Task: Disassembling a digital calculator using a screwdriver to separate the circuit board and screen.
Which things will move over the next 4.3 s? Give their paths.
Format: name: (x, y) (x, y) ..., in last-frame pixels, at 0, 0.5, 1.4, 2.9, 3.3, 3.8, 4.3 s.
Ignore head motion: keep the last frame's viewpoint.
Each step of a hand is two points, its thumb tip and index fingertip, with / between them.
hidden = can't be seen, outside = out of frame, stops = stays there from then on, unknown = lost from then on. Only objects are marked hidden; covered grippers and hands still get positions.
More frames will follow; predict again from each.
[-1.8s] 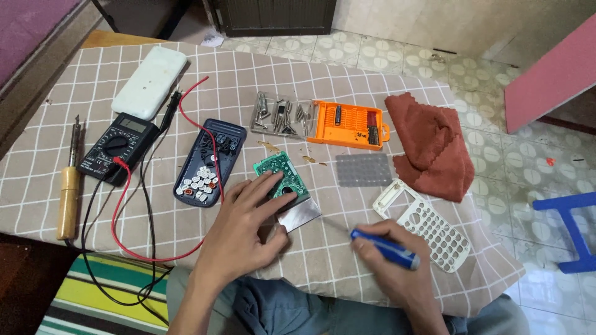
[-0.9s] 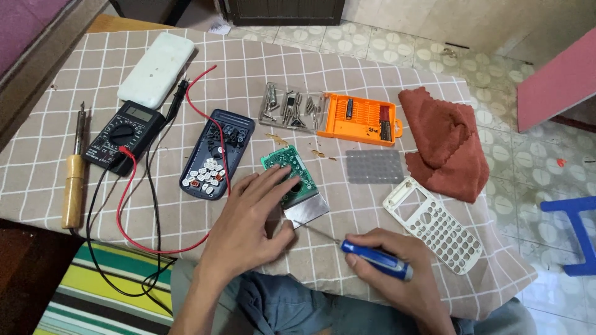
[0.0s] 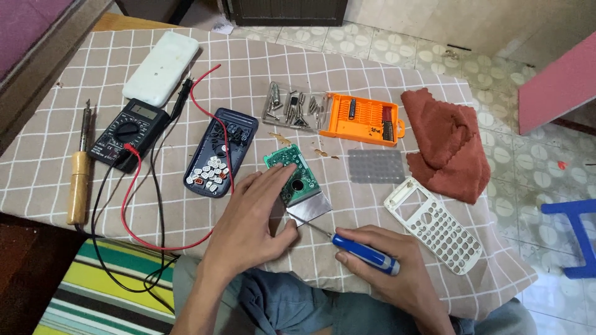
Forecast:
blue-handled screwdriver: (354, 248) (369, 248) (382, 244) (376, 235) (369, 250) (377, 245) (376, 242)
left hand: (291, 228)/(293, 167) (290, 229)/(293, 168) (302, 227)/(302, 193) (297, 230)/(290, 203) stops
right hand: (341, 261)/(337, 233) (352, 261)/(350, 239) (364, 253)/(361, 234) (360, 241)/(364, 212) (354, 252)/(355, 236) (357, 252)/(360, 235) (360, 246)/(361, 230)

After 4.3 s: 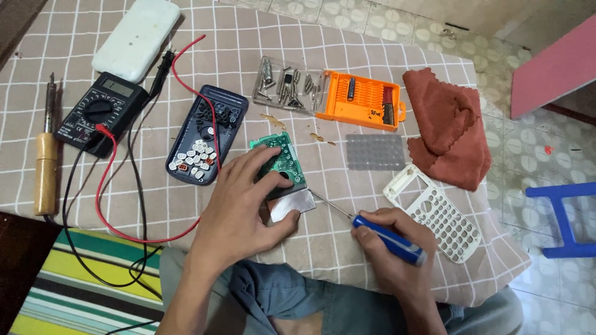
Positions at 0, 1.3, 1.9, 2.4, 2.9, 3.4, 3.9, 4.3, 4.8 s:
blue-handled screwdriver: (376, 232) (381, 238) (379, 238) (380, 235) (380, 232) (380, 238) (379, 236) (372, 239) (372, 263)
left hand: (295, 218)/(286, 191) (294, 218)/(285, 191) (294, 219)/(286, 192) (293, 219)/(286, 192) (294, 217)/(286, 190) (294, 217)/(286, 190) (295, 217)/(287, 190) (292, 212)/(288, 186) (285, 196)/(292, 176)
right hand: (359, 236)/(361, 219) (365, 242)/(365, 227) (364, 241)/(365, 229) (364, 238)/(365, 227) (366, 238)/(366, 225) (364, 240)/(364, 227) (361, 242)/(361, 229) (357, 248)/(356, 234) (363, 264)/(376, 254)

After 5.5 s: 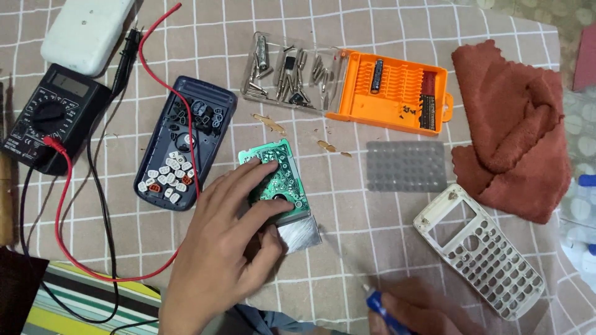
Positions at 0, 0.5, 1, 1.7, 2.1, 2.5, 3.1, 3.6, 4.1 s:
blue-handled screwdriver: (383, 310) (371, 324) (398, 323) (380, 306) (369, 308) (367, 310) (367, 300) (380, 294) (383, 309)
green circuit board with attached screen: (281, 194) (280, 195) (282, 207) (277, 226) (278, 222) (280, 222) (280, 220) stops
left hand: (277, 239)/(288, 210) (276, 238)/(286, 212) (266, 243)/(285, 216) (240, 240)/(258, 192) (249, 241)/(268, 205) (252, 240)/(269, 204) (253, 241)/(270, 206) (254, 241)/(272, 207) (273, 247)/(278, 206)
right hand: (365, 314)/(382, 301) (362, 316)/(379, 316) (379, 325)/(390, 305) (379, 323)/(363, 286) (369, 320)/(357, 281) (363, 324)/(349, 286) (362, 317)/(349, 277) (378, 305)/(365, 271) (374, 316)/(370, 283)

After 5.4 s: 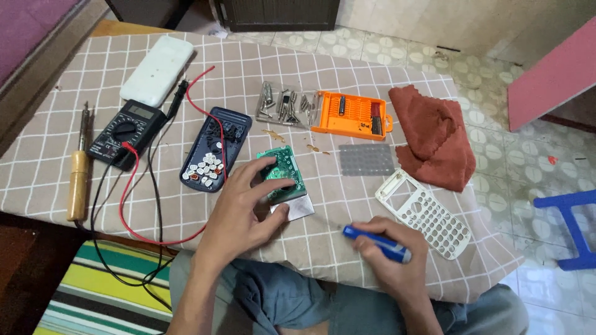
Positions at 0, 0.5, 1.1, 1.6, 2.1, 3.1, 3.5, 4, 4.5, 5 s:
left hand: (285, 211)/(292, 186) (288, 226)/(297, 197) (289, 225)/(296, 197) (290, 224)/(296, 196) (289, 224)/(296, 196) (291, 223)/(295, 195) stops

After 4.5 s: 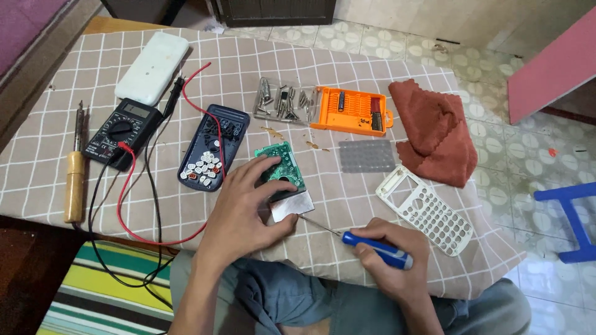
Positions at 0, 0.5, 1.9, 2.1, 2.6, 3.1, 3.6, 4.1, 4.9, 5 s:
blue-handled screwdriver: (365, 246) (367, 243) (378, 240) (380, 239) (393, 235) (401, 236) (400, 237) (396, 233) (400, 217) (397, 218)
green circuit board with attached screen: (284, 180) (286, 179) (285, 179) (285, 180) (284, 179) (307, 186) (318, 213) stops
left hand: (292, 221)/(293, 192) (293, 221)/(293, 194) (295, 219)/(294, 191) (294, 219)/(295, 192) (298, 209)/(277, 166) (310, 229)/(276, 165) (302, 233)/(276, 167) (235, 314)/(219, 292) outside outside
right hand: (361, 251)/(356, 232) (362, 250)/(358, 232) (373, 248)/(368, 232) (377, 243)/(373, 229) (394, 237)/(388, 227) (402, 237)/(395, 226) (401, 238)/(393, 226) (398, 233)/(392, 223) (413, 226)/(407, 214) (412, 225)/(403, 211)

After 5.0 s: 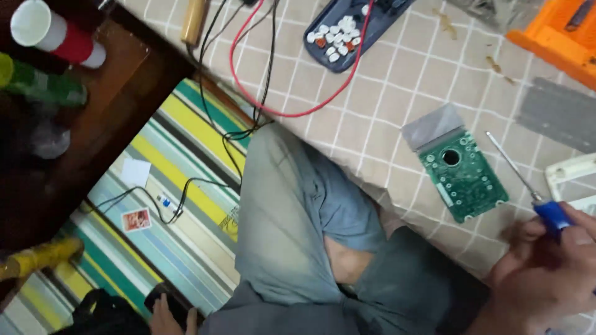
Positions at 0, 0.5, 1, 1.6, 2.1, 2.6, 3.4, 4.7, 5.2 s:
blue-handled screwdriver: (555, 218) (528, 179) (522, 169) (551, 233) (536, 226) (515, 238) (522, 235) (519, 237) (555, 250)
green circuit board with attached screen: (455, 165) (455, 165) (455, 165) (455, 165) (455, 165) (449, 176) (470, 138) (465, 122) (470, 119)
left hand: (195, 311)/(163, 298) (200, 322)/(157, 317) (195, 324)/(155, 314) (218, 213)/(180, 174) (426, 182)/(453, 104) (402, 172)/(457, 118) (411, 162)/(433, 106) (420, 161)/(427, 104) (416, 154)/(439, 89)
right hand: (578, 238)/(570, 212) (528, 229)/(525, 227) (530, 234)/(522, 233) (547, 239)/(558, 223) (522, 223)/(530, 209) (497, 242)/(505, 221) (504, 232)/(510, 214) (503, 238)/(508, 218) (552, 255)/(557, 242)

